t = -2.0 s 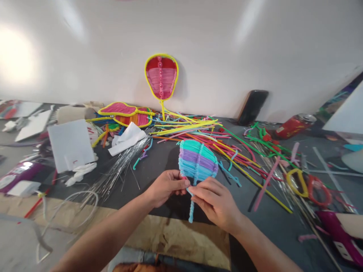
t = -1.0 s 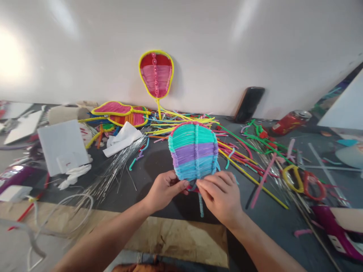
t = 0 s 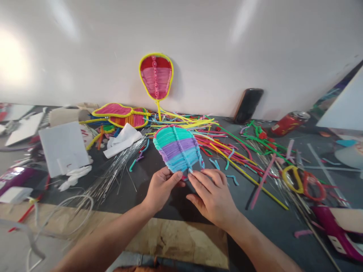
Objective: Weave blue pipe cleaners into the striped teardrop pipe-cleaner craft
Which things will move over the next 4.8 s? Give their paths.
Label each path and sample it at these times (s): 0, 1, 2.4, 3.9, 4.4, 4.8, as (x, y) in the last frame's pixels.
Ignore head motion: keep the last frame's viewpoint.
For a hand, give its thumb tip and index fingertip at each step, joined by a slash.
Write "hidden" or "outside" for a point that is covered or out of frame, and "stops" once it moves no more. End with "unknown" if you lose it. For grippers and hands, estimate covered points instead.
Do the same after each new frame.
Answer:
striped teardrop pipe-cleaner craft: (179, 150) (174, 155) (180, 155) (177, 151) (183, 155) (166, 150)
left hand: (183, 171)/(184, 173) (189, 180)/(195, 175) (192, 187)/(195, 182) (187, 178)/(188, 174) (190, 182)/(190, 180) (187, 177)/(188, 173)
right hand: (189, 194)/(187, 177) (199, 181)/(196, 180) (196, 183)/(198, 184) (192, 187)/(189, 183) (194, 190)/(191, 191) (194, 182)/(190, 184)

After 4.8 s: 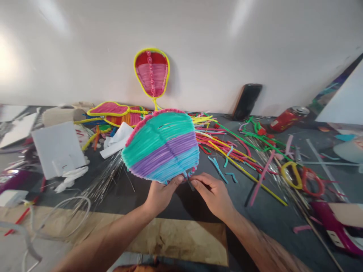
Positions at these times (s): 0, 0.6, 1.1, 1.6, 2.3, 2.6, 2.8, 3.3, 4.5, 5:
striped teardrop pipe-cleaner craft: (163, 150) (174, 169) (170, 152) (176, 153) (177, 153) (187, 155) (187, 157) (185, 158) (188, 159) (189, 158)
left hand: (185, 176)/(186, 172) (185, 193)/(188, 186) (180, 177)/(188, 176) (180, 170)/(186, 172) (182, 171)/(183, 171) (191, 181)/(191, 178) (191, 181)/(189, 176) (182, 172)/(183, 178) (187, 180)/(185, 178) (187, 179)/(181, 182)
right hand: (192, 181)/(188, 183) (193, 179)/(192, 186) (194, 182)/(193, 183) (196, 179)/(198, 182) (195, 179)/(196, 180) (195, 183)/(191, 184) (195, 184)/(192, 186) (196, 183)/(193, 186) (186, 194)/(185, 182) (184, 192)/(189, 186)

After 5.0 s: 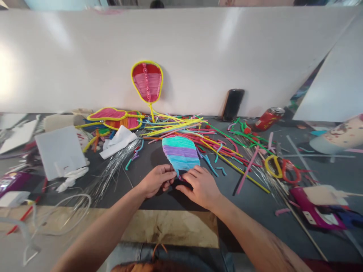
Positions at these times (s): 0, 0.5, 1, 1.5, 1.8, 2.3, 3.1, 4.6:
striped teardrop pipe-cleaner craft: (181, 155) (181, 157) (179, 157) (181, 156) (179, 162) (179, 162) (155, 211) (158, 207)
scissors with yellow and red handles: (281, 166) (281, 166) (281, 166) (281, 166) (281, 166) (281, 166) (281, 166) (260, 159)
left hand: (180, 172)/(175, 176) (178, 177)/(175, 181) (175, 174)/(170, 182) (175, 176)/(173, 182) (161, 189)/(168, 185) (165, 175)/(172, 175) (177, 189)/(181, 191) (166, 177)/(170, 163)
right hand: (178, 185)/(183, 181) (179, 181)/(184, 184) (179, 182)/(183, 184) (180, 183)/(182, 184) (187, 180)/(185, 177) (181, 190)/(183, 187) (194, 192)/(196, 199) (250, 163)/(256, 147)

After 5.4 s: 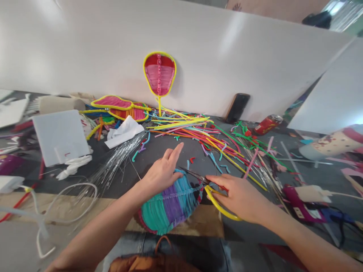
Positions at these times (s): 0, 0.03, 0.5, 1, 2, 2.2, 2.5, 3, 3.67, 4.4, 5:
striped teardrop pipe-cleaner craft: (170, 202) (169, 203) (170, 202) (171, 204) (173, 181) (182, 163) (190, 144) (193, 155) (193, 162) (197, 150) (196, 154)
scissors with yellow and red handles: (212, 190) (212, 190) (215, 191) (263, 166) (268, 164) stops
left hand: (180, 172)/(182, 143) (180, 172)/(182, 143) (180, 172)/(181, 143) (185, 176)/(190, 173) (194, 167)/(198, 170) (186, 146)/(188, 132) (178, 150)/(173, 140) (186, 160)/(183, 151) (180, 153)/(181, 150) (189, 166)/(185, 164) (179, 155)/(176, 159)
right hand: (213, 191)/(205, 178) (213, 191)/(205, 178) (218, 188)/(209, 174) (262, 159)/(263, 155) (196, 175)/(196, 181) (204, 163)/(202, 171) (210, 156)/(206, 162) (207, 160)/(205, 168) (210, 158)/(204, 158) (221, 150)/(215, 155) (216, 154)/(212, 161)

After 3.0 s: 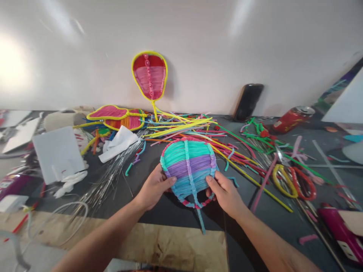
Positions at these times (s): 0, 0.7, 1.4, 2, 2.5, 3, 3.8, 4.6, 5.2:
striped teardrop pipe-cleaner craft: (189, 169) (189, 178) (194, 163) (192, 168) (192, 167) (192, 166) (194, 165) (194, 163) (188, 165)
left hand: (179, 178)/(177, 165) (171, 170)/(176, 163) (183, 185)/(181, 179) (171, 171)/(170, 174) (170, 171)/(169, 175) (174, 178)/(171, 173) (176, 176)/(175, 177) (185, 188)/(183, 173) (186, 186)/(181, 174)
right hand: (206, 176)/(206, 184) (209, 174)/(204, 172) (223, 164)/(217, 168) (217, 168)/(213, 176) (204, 181)/(204, 180) (205, 180)/(204, 178) (197, 188)/(199, 190) (196, 190)/(199, 181) (203, 181)/(206, 180)

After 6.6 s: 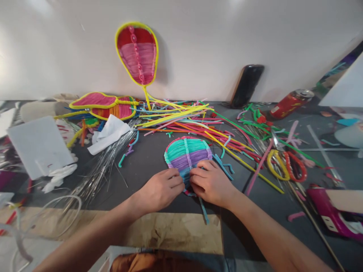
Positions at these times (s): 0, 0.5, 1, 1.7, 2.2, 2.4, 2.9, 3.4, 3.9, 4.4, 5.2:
left hand: (182, 190)/(182, 190) (179, 189)/(184, 191) (173, 176)/(178, 182) (180, 186)/(184, 187) (177, 184)/(183, 187) (173, 182)/(179, 185) (170, 177)/(177, 181) (173, 175)/(177, 179) (168, 165)/(171, 157) (158, 162)/(170, 154) (171, 168)/(175, 153)
right hand: (191, 184)/(191, 184) (192, 181)/(192, 184) (190, 181)/(187, 182) (193, 184)/(191, 186) (209, 168)/(203, 168) (226, 158)/(220, 158) (189, 188)/(183, 185) (190, 187)/(183, 185) (172, 210)/(174, 185) (173, 192)/(173, 174) (178, 169)/(177, 153)

